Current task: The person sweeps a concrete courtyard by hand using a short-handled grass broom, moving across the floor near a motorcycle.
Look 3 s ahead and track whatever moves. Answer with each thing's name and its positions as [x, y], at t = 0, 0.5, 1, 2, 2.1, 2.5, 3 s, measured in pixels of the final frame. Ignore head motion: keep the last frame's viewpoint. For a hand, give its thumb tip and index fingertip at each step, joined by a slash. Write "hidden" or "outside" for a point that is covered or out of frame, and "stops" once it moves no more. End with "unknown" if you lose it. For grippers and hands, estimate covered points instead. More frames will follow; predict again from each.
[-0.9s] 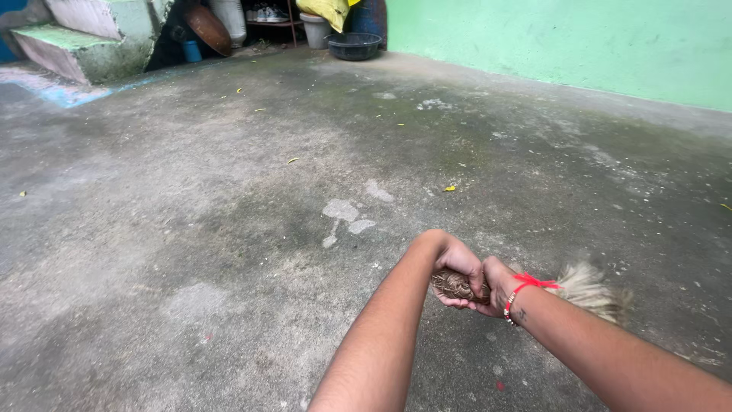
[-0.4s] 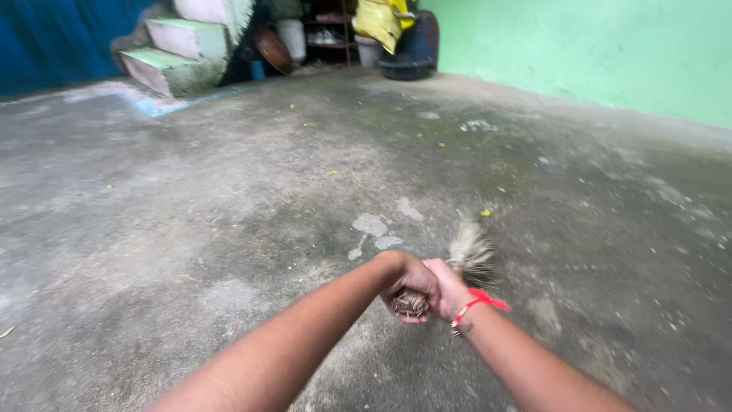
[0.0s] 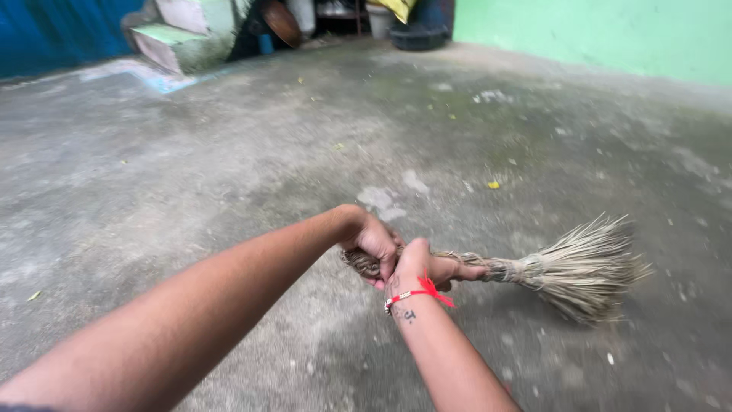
short grass broom: [515, 270] [479, 253] [490, 211] [529, 219] [527, 223] [431, 190] [426, 232]
small yellow leaf: [493, 185] [493, 185] [493, 185] [493, 185] [493, 185] [385, 150] [359, 161]
left hand: [390, 279]/[393, 279] [408, 290]/[408, 290] [479, 252]/[481, 255] [499, 243]/[498, 246] [509, 249]/[506, 253] [456, 218]/[439, 228] [390, 273]/[369, 258]
right hand: [407, 235]/[407, 245] [408, 249]/[404, 252] [462, 216]/[458, 229] [478, 214]/[472, 231] [482, 222]/[477, 240] [432, 211]/[433, 216] [383, 247]/[384, 253]

